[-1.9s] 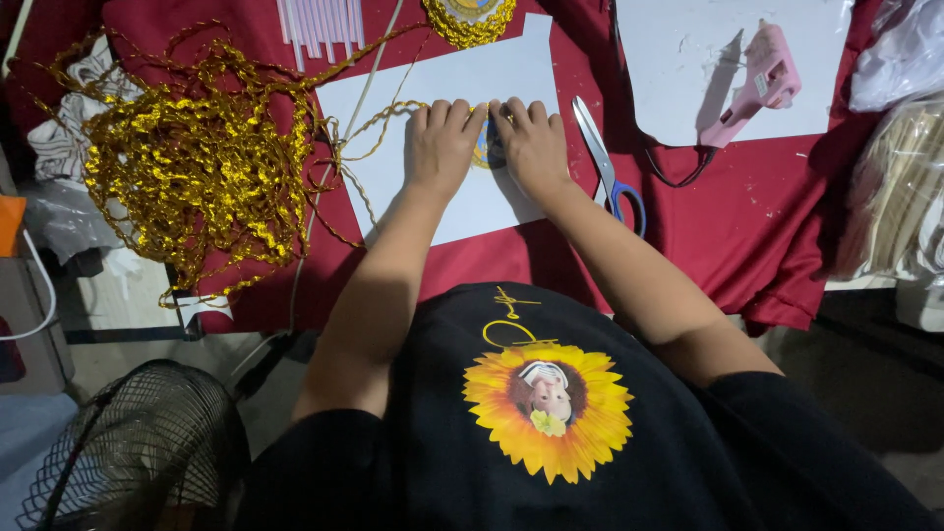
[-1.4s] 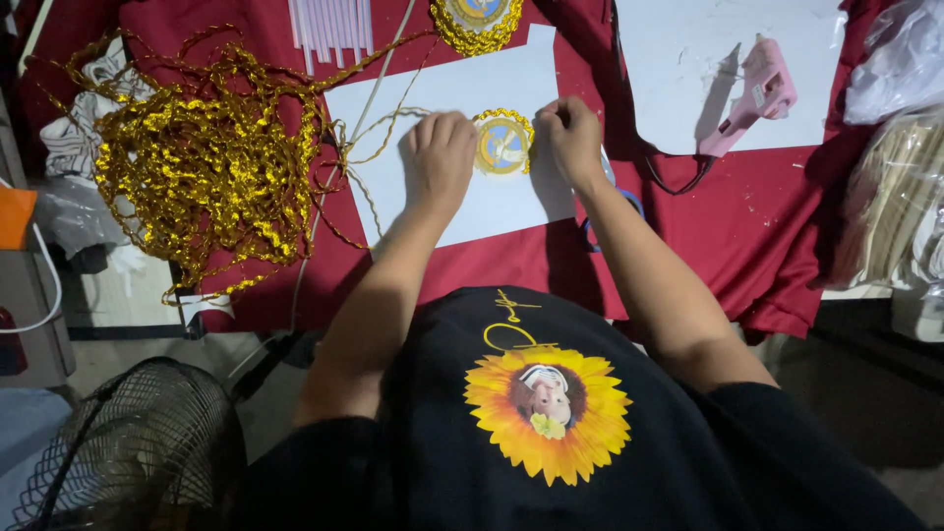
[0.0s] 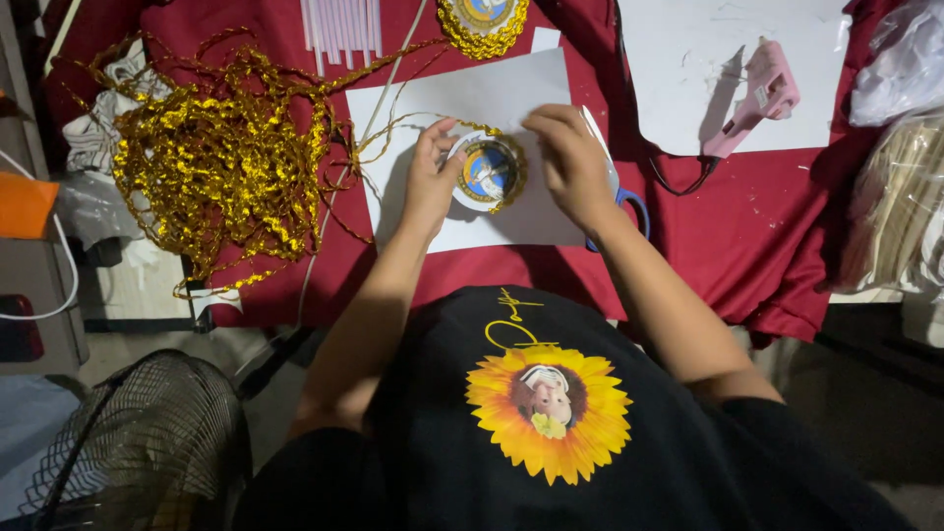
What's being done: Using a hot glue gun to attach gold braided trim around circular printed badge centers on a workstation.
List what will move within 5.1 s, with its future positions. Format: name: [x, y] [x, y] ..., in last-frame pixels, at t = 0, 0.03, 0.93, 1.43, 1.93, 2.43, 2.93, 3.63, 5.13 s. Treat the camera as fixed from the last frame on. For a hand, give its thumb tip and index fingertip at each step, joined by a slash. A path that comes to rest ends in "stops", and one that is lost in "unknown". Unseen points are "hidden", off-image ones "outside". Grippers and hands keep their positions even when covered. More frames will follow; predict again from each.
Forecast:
round blue printed badge: [485, 171] [484, 171] [459, 172] [442, 175] [414, 163] [448, 174] [463, 179] [483, 177] [471, 158]
gold braided trim: [420, 117] [420, 115] [440, 123] [430, 114] [407, 109] [417, 127] [455, 110] [460, 109] [440, 129]
left hand: [463, 157]/[452, 123] [463, 157]/[451, 123] [439, 146]/[433, 107] [428, 146]/[423, 110] [417, 137]/[454, 131] [448, 145]/[463, 155] [446, 149]/[496, 127] [499, 217]/[497, 190] [478, 191]/[474, 187]
right hand: [553, 139]/[538, 119] [544, 139]/[526, 117] [510, 132]/[487, 148] [570, 119]/[569, 117] [523, 113]/[527, 102] [477, 125]/[482, 125] [557, 153]/[556, 159] [518, 162]/[528, 156] [735, 102]/[740, 102]

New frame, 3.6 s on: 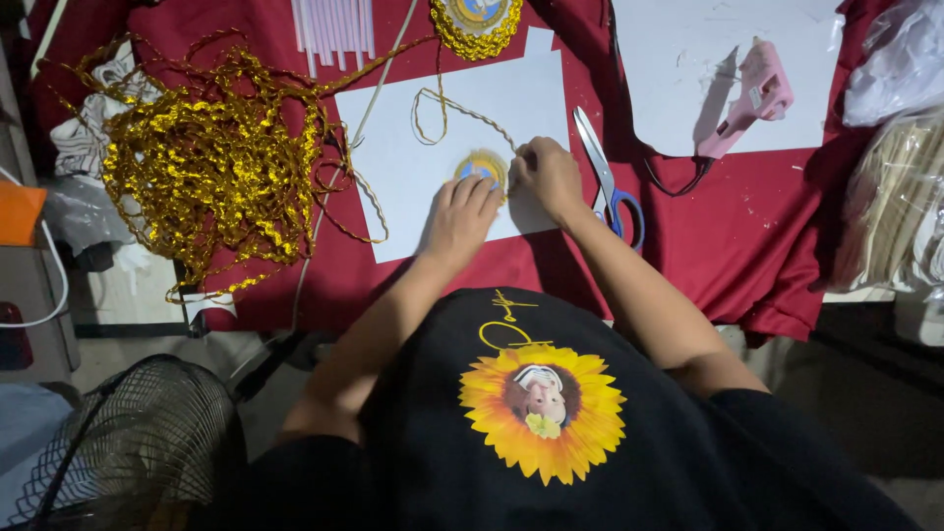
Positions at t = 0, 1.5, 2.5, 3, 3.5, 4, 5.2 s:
round blue printed badge: [481, 176] [468, 156] [476, 151] stops
pink hot glue gun: [755, 96] [763, 82] [755, 116] [549, 153] [542, 154] stops
gold braided trim: [457, 106] [437, 127] [447, 127] [445, 118] stops
left hand: [498, 215]/[496, 188] [476, 189]/[472, 185] [479, 183]/[470, 174] [473, 179]/[470, 167] stops
right hand: [516, 160]/[526, 154] [733, 98]/[738, 98] [739, 136]/[724, 125] [551, 168]/[554, 164] [540, 167]/[551, 166] [536, 168]/[554, 170] [537, 166]/[558, 175]

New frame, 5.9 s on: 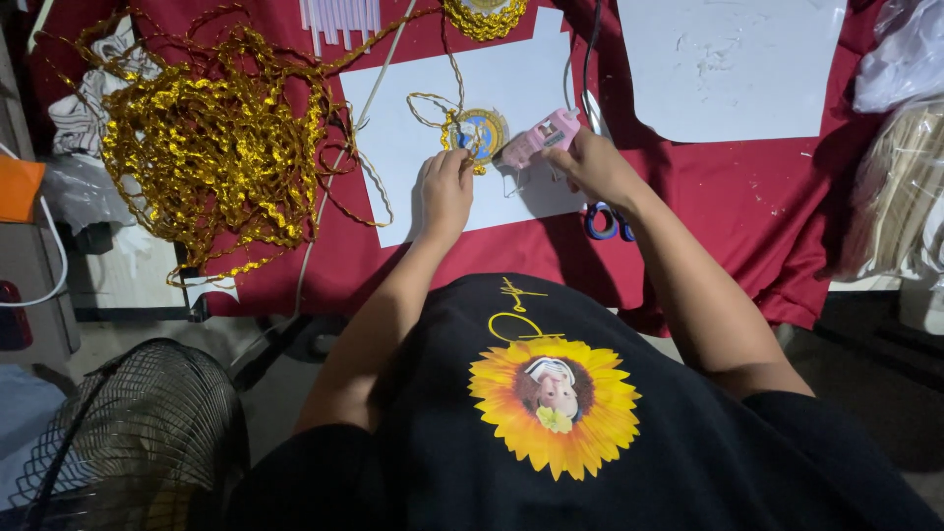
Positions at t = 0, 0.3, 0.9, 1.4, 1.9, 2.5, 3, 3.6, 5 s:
pink hot glue gun: [541, 139] [545, 138] [552, 135] [557, 131] [561, 126] [563, 123] [564, 120] [554, 125] [801, 96]
right hand: [545, 154]/[561, 157] [549, 152]/[562, 156] [558, 147]/[568, 154] [563, 143]/[570, 147] [566, 138]/[574, 135] [569, 134]/[574, 134] [568, 130]/[578, 128] [559, 149]/[580, 127] [475, 160]/[498, 139]

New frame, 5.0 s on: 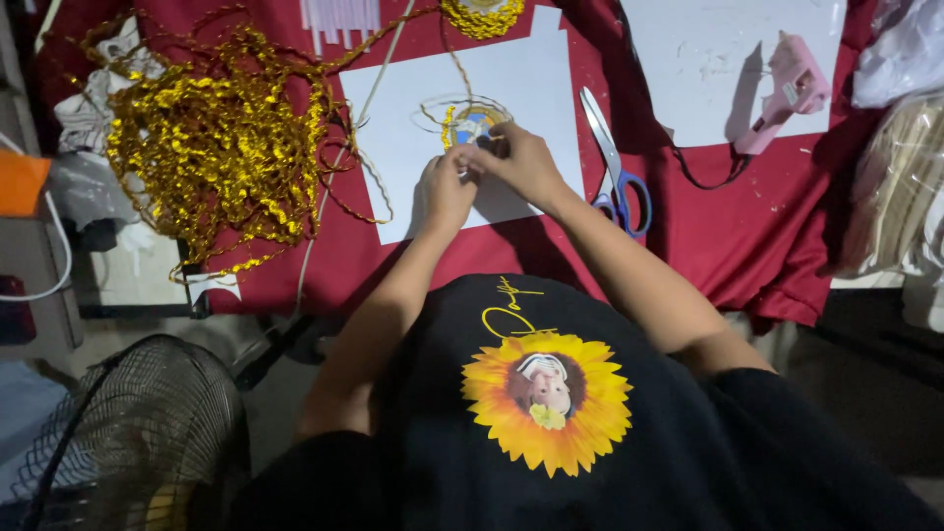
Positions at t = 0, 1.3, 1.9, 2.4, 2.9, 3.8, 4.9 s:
gold braided trim: [457, 105] [479, 106] [480, 107] [481, 106] [480, 106] stops
left hand: [476, 174]/[473, 150] [476, 196]/[484, 176] [478, 193]/[485, 170] [481, 194]/[490, 168] [485, 190]/[495, 162] [486, 185]/[497, 161] [485, 180]/[508, 154]
right hand: [471, 156]/[495, 135] [526, 136]/[537, 129] [524, 132]/[525, 120] [521, 136]/[524, 115] [518, 135]/[519, 111] [516, 136]/[517, 112] [512, 135]/[510, 113]

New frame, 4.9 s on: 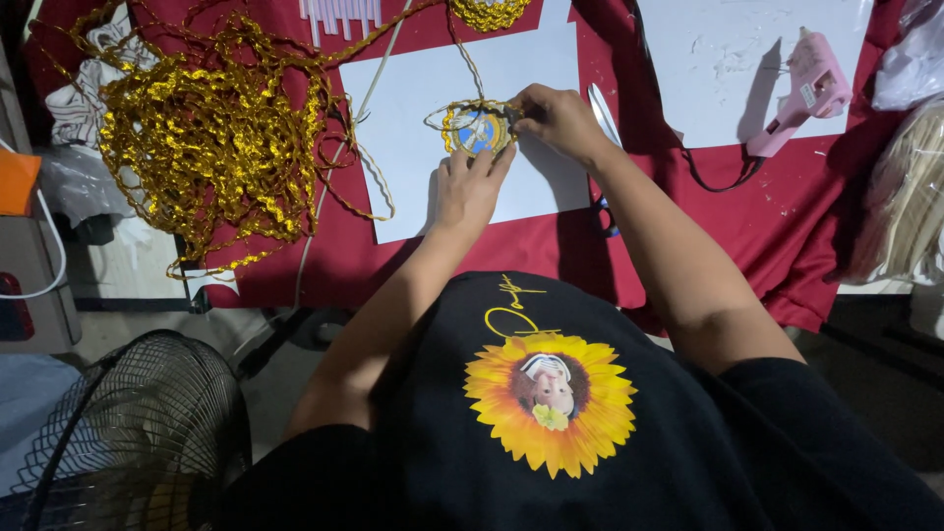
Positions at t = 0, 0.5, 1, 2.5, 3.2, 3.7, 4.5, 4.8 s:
left hand: [488, 174]/[511, 147] [488, 174]/[509, 149] [488, 174]/[509, 149] [481, 186]/[490, 161] [477, 194]/[485, 169] [482, 192]/[489, 167] [470, 178]/[468, 163] [472, 183]/[470, 168]
right hand: [516, 127]/[515, 105] [513, 129]/[513, 109] [522, 117]/[524, 92] [535, 169]/[511, 144] [536, 171]/[510, 148] [525, 186]/[502, 159] [522, 186]/[503, 158] [514, 196]/[496, 172]

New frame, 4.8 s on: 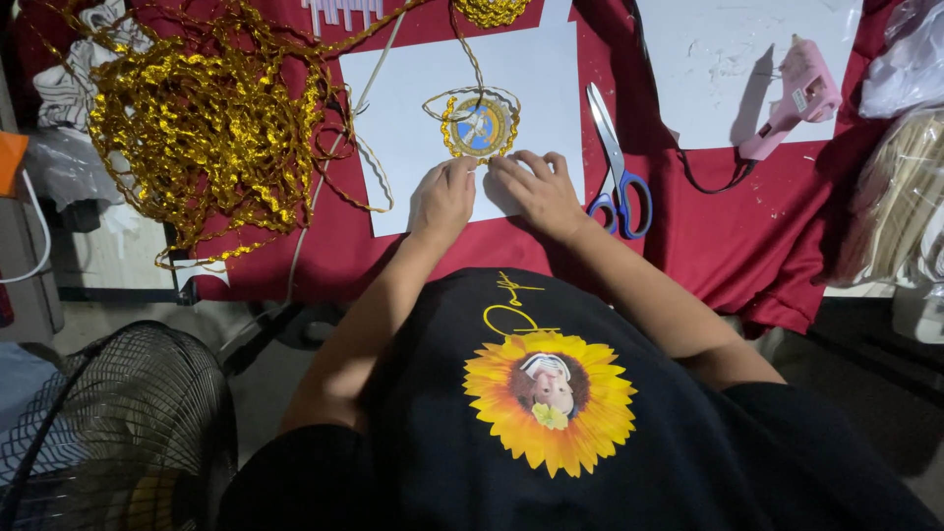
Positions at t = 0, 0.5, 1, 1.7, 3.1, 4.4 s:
right hand: [512, 192]/[496, 167] [513, 199]/[499, 167] [509, 203]/[491, 167] [594, 140]/[588, 143] [528, 175]/[528, 165] [558, 138]/[552, 139]

